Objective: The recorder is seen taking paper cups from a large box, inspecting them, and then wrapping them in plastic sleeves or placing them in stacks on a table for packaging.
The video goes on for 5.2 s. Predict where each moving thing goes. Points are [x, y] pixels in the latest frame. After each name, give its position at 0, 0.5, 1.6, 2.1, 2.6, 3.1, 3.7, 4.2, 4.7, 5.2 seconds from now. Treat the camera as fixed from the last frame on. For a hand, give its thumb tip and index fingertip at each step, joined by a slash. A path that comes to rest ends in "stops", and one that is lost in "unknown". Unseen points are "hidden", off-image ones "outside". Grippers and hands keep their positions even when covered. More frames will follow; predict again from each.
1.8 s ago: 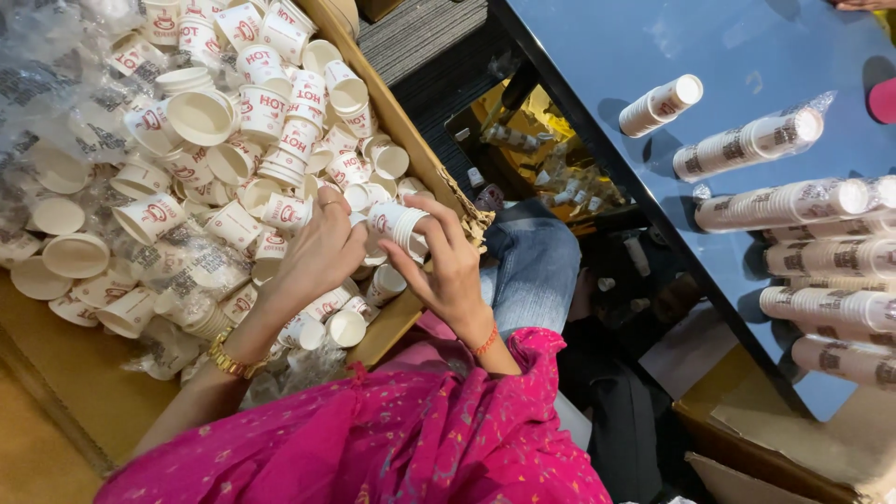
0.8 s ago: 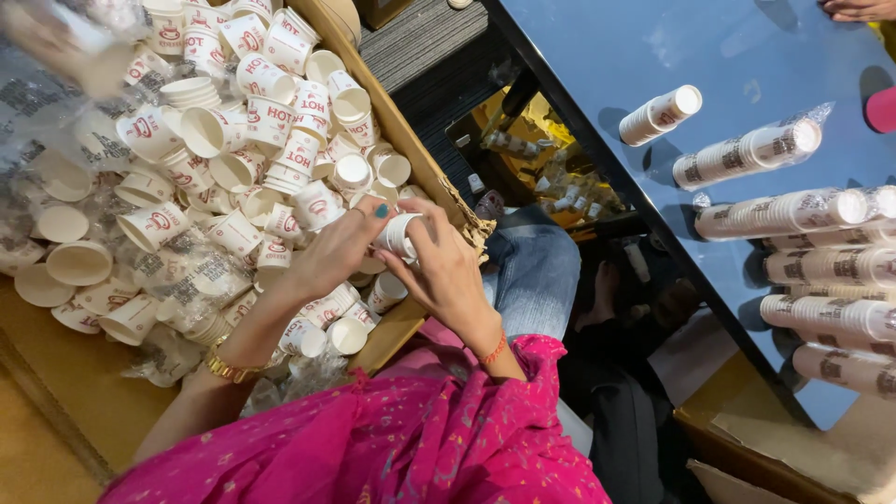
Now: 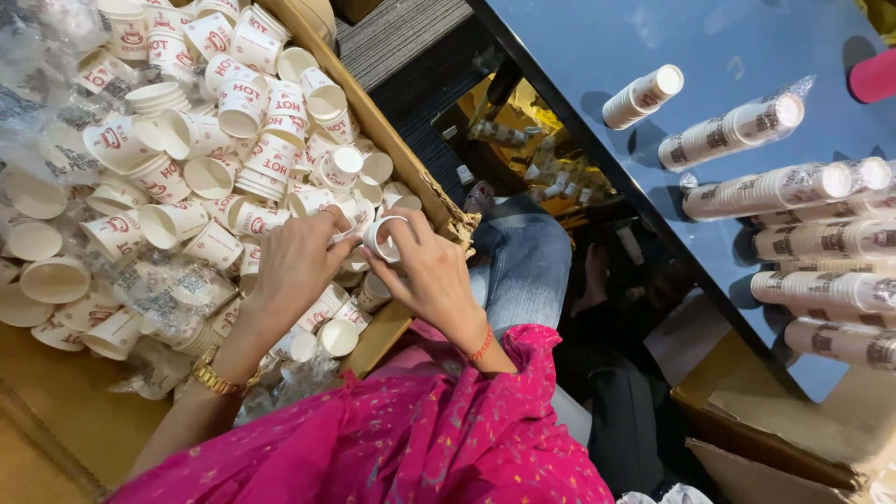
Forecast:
stack of white paper cups: [384, 239] [380, 235] [379, 241] [378, 231] [381, 229] [377, 230] [392, 224] [389, 244] [590, 177] [719, 122]
white paper cup with red print: hidden hidden hidden hidden hidden hidden [335, 207] [363, 241] hidden hidden
left hand: [355, 239]/[341, 225] [366, 252]/[365, 191] [335, 246]/[350, 200] [338, 255]/[344, 233] [343, 275]/[338, 250] [347, 271]/[339, 262] [325, 204]/[326, 195] [358, 227]/[372, 233] [366, 250]/[363, 218] [355, 265]/[365, 227]
right hand: [365, 256]/[385, 235] [369, 251]/[394, 224] [366, 266]/[386, 244] [365, 252]/[396, 232] [371, 248]/[400, 227] [369, 250]/[399, 227] [384, 240]/[412, 212] [368, 270]/[402, 225] [571, 188]/[642, 178] [706, 119]/[773, 123]

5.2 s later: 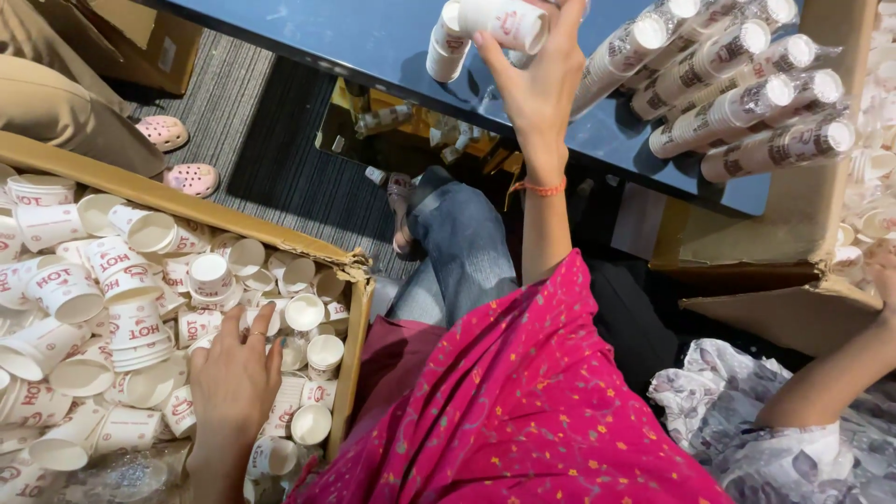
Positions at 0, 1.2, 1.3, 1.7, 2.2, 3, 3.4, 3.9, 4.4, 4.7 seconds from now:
stack of white paper cups: [501, 20] [474, 8] stops
stack of white paper cups: hidden hidden hidden hidden hidden hidden [248, 369] [246, 363] [247, 367] [228, 341]
left hand: [277, 344]/[265, 305] [223, 357]/[219, 324] [212, 346]/[209, 330] [276, 385]/[250, 377] [268, 377]/[250, 366] [261, 369]/[233, 360] [266, 366]/[254, 348] [264, 370]/[242, 323] [275, 375]/[241, 332] [255, 343]/[216, 313]
right hand: [482, 28]/outside [289, 352]/[300, 348] [282, 353]/[293, 349] [287, 355]/[294, 349] [280, 360]/[291, 355] [276, 348]/[278, 335] [301, 358]/[307, 352] [300, 353]/[307, 349] [280, 340]/[274, 326] [285, 342]/[244, 305]

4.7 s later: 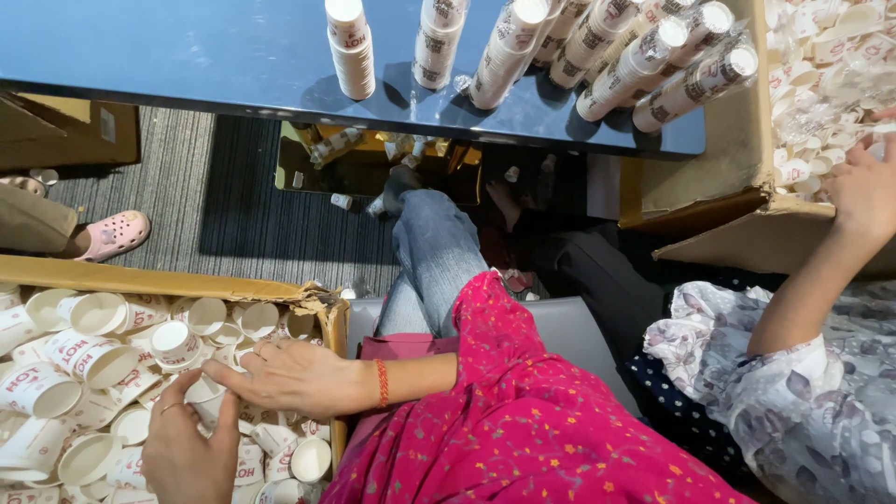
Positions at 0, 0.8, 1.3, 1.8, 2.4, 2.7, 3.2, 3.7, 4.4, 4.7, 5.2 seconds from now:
stack of white paper cups: [207, 399] [224, 388] [222, 383] [219, 381] [200, 368] [234, 365] [234, 363] [231, 357] [218, 365] [222, 351] [399, 76]
left hand: [238, 394]/[194, 375] [255, 399]/[205, 370] [240, 401]/[198, 364] [238, 397]/[197, 361] [207, 392]/[168, 371] [197, 383]/[158, 353] [239, 384]/[226, 349] [235, 381]/[236, 358] [224, 397]/[184, 376] [208, 378]/[167, 364] [233, 380]/[182, 373]
right hand: [263, 387]/[211, 361] [231, 396]/[217, 359] [233, 399]/[202, 356] [227, 404]/[208, 353] [222, 393]/[201, 339] [247, 387]/[215, 346] [259, 394]/[223, 323] [254, 379]/[220, 325] [224, 390]/[216, 325] [214, 382]/[215, 323] [377, 97]/[420, 57]

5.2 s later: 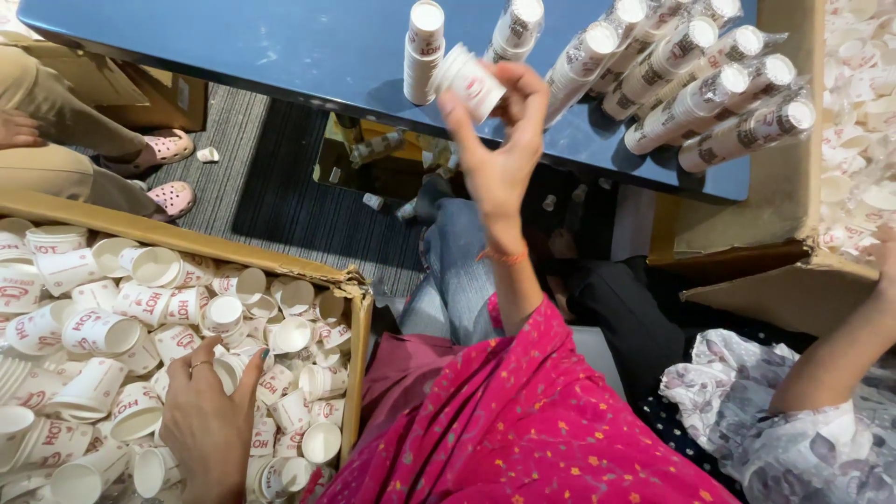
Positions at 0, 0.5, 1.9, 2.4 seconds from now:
stack of white paper cups: [469, 84] [439, 4] [423, 11] [423, 11]
left hand: [259, 356]/[212, 342] [254, 357]/[214, 343] [269, 367]/[249, 373] [240, 354]/[223, 359]
right hand: [446, 101]/[493, 69] [423, 13]/outside [320, 365]/[323, 361] [311, 362]/[310, 351]

